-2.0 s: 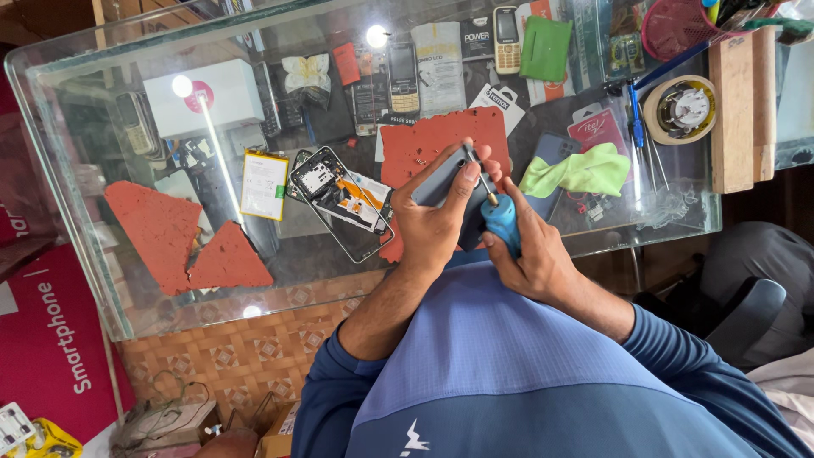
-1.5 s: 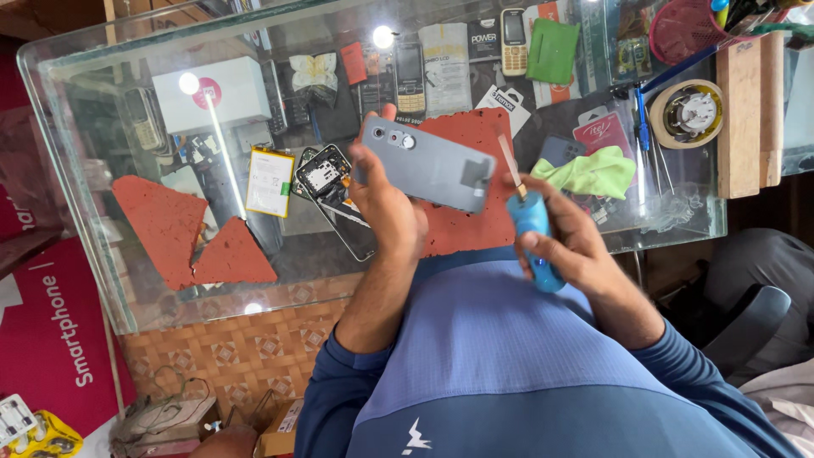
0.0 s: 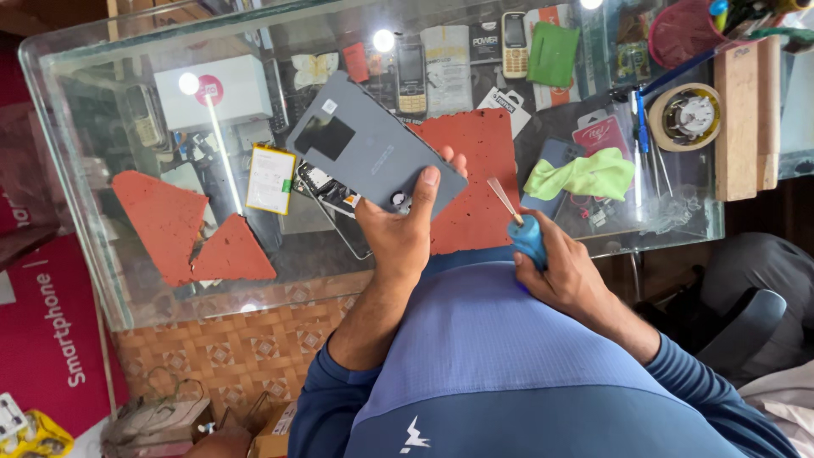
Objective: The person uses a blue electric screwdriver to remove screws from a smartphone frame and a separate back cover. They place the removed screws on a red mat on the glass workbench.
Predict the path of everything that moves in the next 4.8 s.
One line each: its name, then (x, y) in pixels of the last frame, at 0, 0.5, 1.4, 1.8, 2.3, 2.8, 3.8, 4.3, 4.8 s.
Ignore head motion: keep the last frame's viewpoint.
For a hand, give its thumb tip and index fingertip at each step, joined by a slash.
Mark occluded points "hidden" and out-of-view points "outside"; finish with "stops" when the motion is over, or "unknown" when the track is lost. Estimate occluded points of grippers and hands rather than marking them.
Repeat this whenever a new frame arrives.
blue electric screwdriver: (528, 238) (515, 235) (515, 237) stops
grey phone back cover: (376, 153) (398, 150) (408, 150) (413, 147) (430, 157) (445, 169) (439, 170) (442, 175) (444, 182)
left hand: (432, 168)/(430, 154) (464, 184)/(462, 170) (465, 190)/(469, 177) (458, 190)/(465, 182) (447, 197)/(449, 187) (450, 203)/(454, 195) (451, 199)/(455, 203) (451, 205)/(453, 207) (451, 212)/(452, 212)

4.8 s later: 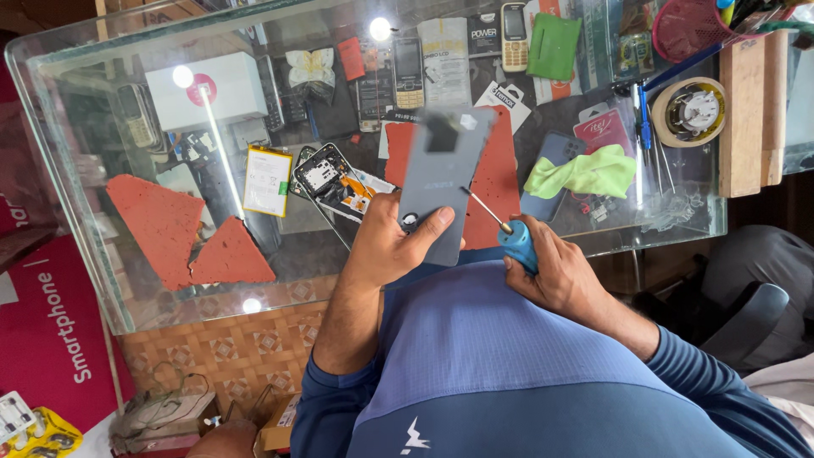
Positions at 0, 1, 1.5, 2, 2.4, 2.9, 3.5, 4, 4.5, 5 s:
blue electric screwdriver: (515, 240) (520, 230) (534, 222) (525, 226) (528, 222) (529, 218) (527, 214) (528, 211) (531, 208) (528, 204)
grey phone back cover: (443, 182) (473, 179) (436, 189) (434, 191) (434, 196) (440, 201) (444, 207) (446, 211) stops
left hand: (450, 213)/(451, 212) (463, 198)/(464, 160) (457, 179)/(458, 155) (458, 177)/(455, 148) (456, 183)/(459, 162) (459, 188)/(466, 167) (464, 192)/(470, 168) (465, 196)/(473, 169) stops
right hand: (508, 261)/(523, 217) (509, 257)/(505, 210) (531, 250)/(533, 194) (521, 248)/(529, 199) (523, 244)/(532, 196) (525, 243)/(532, 195) (525, 237)/(531, 191) (525, 234)/(532, 188) (524, 230)/(535, 184) (522, 225)/(530, 181)

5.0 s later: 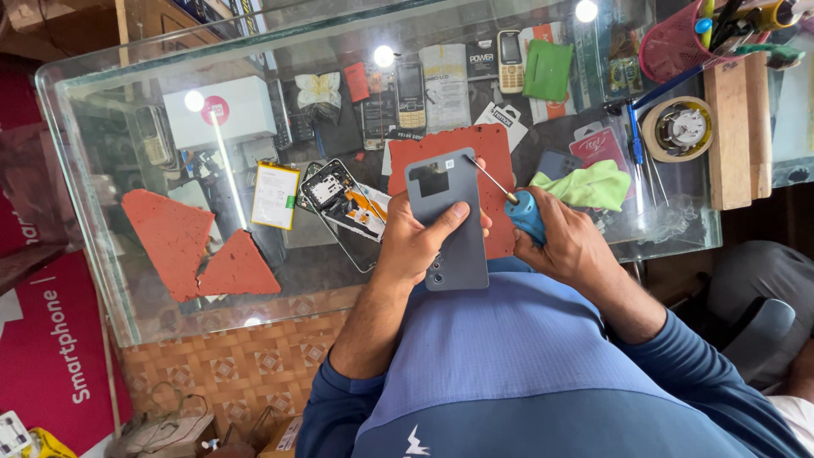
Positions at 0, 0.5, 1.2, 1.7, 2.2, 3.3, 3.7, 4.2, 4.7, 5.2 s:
blue electric screwdriver: (524, 211) (535, 201) (513, 239) (513, 260) (506, 226) (449, 230) (452, 235) (438, 252) (455, 267) (458, 266)
grey phone back cover: (448, 219) (446, 220) (413, 172) stops
metal tweezers: (656, 177) (656, 177) (656, 177) (656, 177) (656, 177) (612, 166) (500, 178) (495, 212) (500, 221) (500, 223)
left hand: (467, 204)/(473, 177) (465, 206)/(473, 176) (462, 221)/(464, 185) (438, 242)/(423, 245) (481, 192)/(479, 162) (471, 186)/(489, 196) (490, 197)/(489, 200) (467, 220)/(461, 240) (478, 243)/(466, 272) (477, 247)/(467, 281)
right hand: (519, 231)/(526, 189) (528, 224)/(540, 180) (502, 251)/(494, 226) (503, 275)/(493, 254) (491, 240)/(507, 195) (624, 177)/(626, 179) (503, 191)/(497, 180) (498, 216)/(497, 195) (500, 221)/(498, 228) (500, 221)/(499, 233)

